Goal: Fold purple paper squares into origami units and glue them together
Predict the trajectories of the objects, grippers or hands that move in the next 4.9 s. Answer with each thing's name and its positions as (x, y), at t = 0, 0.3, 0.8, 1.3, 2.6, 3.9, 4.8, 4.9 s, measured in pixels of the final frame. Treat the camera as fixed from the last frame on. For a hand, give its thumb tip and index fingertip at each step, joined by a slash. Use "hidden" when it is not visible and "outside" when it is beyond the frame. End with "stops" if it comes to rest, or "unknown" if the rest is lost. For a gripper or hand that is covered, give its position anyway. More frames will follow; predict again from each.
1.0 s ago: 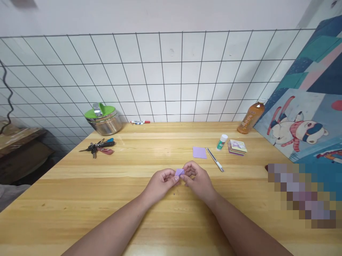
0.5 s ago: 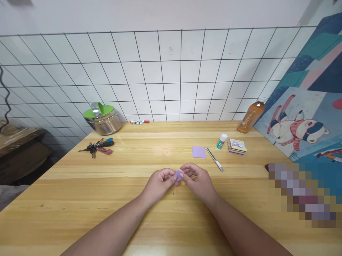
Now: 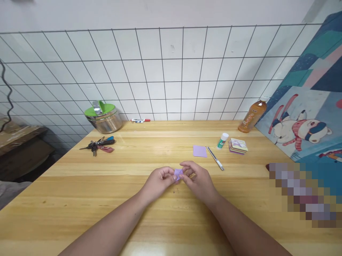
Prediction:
left hand: (181, 177)/(179, 179) (180, 176)/(180, 177) (178, 174)/(179, 175) (177, 174)/(179, 173) (177, 174)/(178, 174) (180, 177)/(178, 167) (178, 173)/(175, 165) (177, 172)/(175, 164)
right hand: (183, 175)/(180, 169) (182, 175)/(179, 168) (184, 174)/(177, 169) (183, 174)/(179, 170) (184, 172)/(177, 169) (182, 177)/(180, 174) (179, 176)/(181, 180) (179, 175)/(181, 180)

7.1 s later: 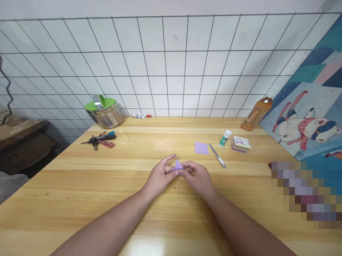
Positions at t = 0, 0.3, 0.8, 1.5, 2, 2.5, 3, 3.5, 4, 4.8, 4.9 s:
folded purple origami unit: (178, 166) (180, 167) (177, 168) (176, 169) (178, 167) (182, 175) (180, 173) (183, 172) (186, 170) (185, 168) (184, 168)
left hand: (181, 171)/(176, 156) (179, 166)/(176, 168) (183, 174)/(182, 172) (182, 175)/(181, 175) (182, 174)/(181, 179) (186, 182)/(184, 187) (182, 179)/(180, 184) (182, 173)/(181, 181) (182, 169)/(184, 178) (183, 169)/(182, 171) (183, 168)/(181, 171)
right hand: (181, 171)/(179, 167) (180, 170)/(182, 170) (182, 170)/(183, 172) (180, 169)/(182, 173) (182, 167)/(185, 172) (180, 169)/(182, 176) (181, 173)/(182, 174) (180, 168)/(180, 169) (183, 164)/(186, 169) (184, 163)/(185, 166) (184, 163)/(184, 166)

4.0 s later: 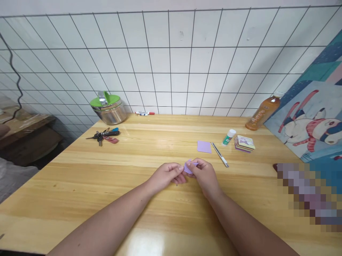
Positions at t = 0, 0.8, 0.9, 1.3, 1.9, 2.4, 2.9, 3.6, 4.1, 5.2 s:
folded purple origami unit: (189, 168) (187, 165) (187, 165) (187, 163) (186, 166) (185, 171) (183, 167) (184, 174) (184, 171) (185, 170)
left hand: (184, 166)/(186, 175) (185, 167)/(185, 168) (186, 166)/(184, 168) (182, 161)/(182, 166) (184, 163)/(183, 169) (185, 166)/(184, 172) (190, 170)/(188, 175) (180, 167)/(183, 178) (181, 168)/(180, 178) (183, 167)/(181, 169)
right hand: (186, 162)/(189, 166) (187, 160)/(188, 163) (187, 160)/(187, 164) (183, 163)/(185, 163) (183, 165)/(185, 169) (185, 163)/(189, 170) (185, 162)/(188, 169) (192, 170)/(184, 171) (190, 169)/(184, 171) (187, 164)/(185, 165)

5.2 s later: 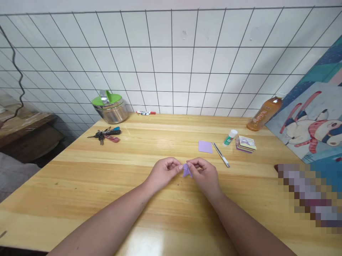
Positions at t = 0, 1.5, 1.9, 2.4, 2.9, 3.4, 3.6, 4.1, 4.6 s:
folded purple origami unit: (186, 170) (185, 161) (183, 164) (184, 164) (185, 165) (177, 161) (168, 152) (166, 152) (165, 147)
left hand: (184, 166)/(182, 169) (184, 163)/(183, 159) (183, 163)/(182, 169) (186, 169)/(185, 175) (185, 170)/(184, 175) (175, 162)/(174, 167) (165, 154)/(165, 158) (163, 153)/(162, 157) (162, 152)/(156, 141)
right hand: (188, 164)/(187, 165) (186, 163)/(188, 166) (185, 163)/(186, 167) (187, 162)/(188, 166) (187, 163)/(188, 166) (208, 157)/(206, 147) (208, 156)/(207, 151) (214, 152)/(213, 153) (214, 152)/(211, 147)

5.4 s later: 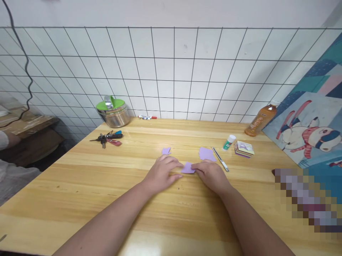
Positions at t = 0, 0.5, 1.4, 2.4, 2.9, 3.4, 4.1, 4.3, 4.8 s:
purple paper square: (188, 169) (186, 172) (183, 170) (183, 173) (184, 170) (185, 172) (185, 172) (186, 172) (189, 173)
left hand: (181, 176)/(184, 168) (182, 178)/(182, 180) (179, 164)/(180, 168) (184, 169)/(182, 165) (185, 172)/(185, 174) (183, 169)/(183, 177) (184, 170)/(183, 177) (184, 171)/(183, 178) (185, 173)/(184, 183)
right hand: (199, 168)/(192, 167) (192, 175)/(190, 178) (191, 174)/(189, 176) (184, 176)/(184, 176) (186, 172)/(186, 166) (185, 171)/(187, 175) (187, 170)/(186, 175) (187, 170)/(185, 170) (191, 167)/(189, 170)

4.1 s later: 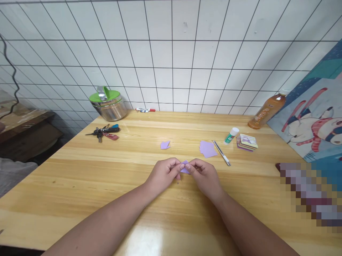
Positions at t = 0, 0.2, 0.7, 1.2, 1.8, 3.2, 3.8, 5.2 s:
purple paper square: (185, 168) (185, 168) (189, 169) (186, 171) (185, 162) (183, 165) (200, 153) (192, 159)
left hand: (184, 165)/(183, 172) (184, 166)/(183, 173) (185, 168)/(183, 178) (186, 173)/(184, 178) (184, 165)/(181, 169) (185, 172)/(186, 176) (175, 161)/(174, 164) (180, 165)/(180, 168)
right hand: (186, 165)/(186, 170) (187, 165)/(185, 165) (191, 162)/(189, 165) (189, 164)/(187, 168) (183, 168)/(183, 167) (184, 169)/(187, 174) (201, 156)/(206, 164) (193, 160)/(197, 168)

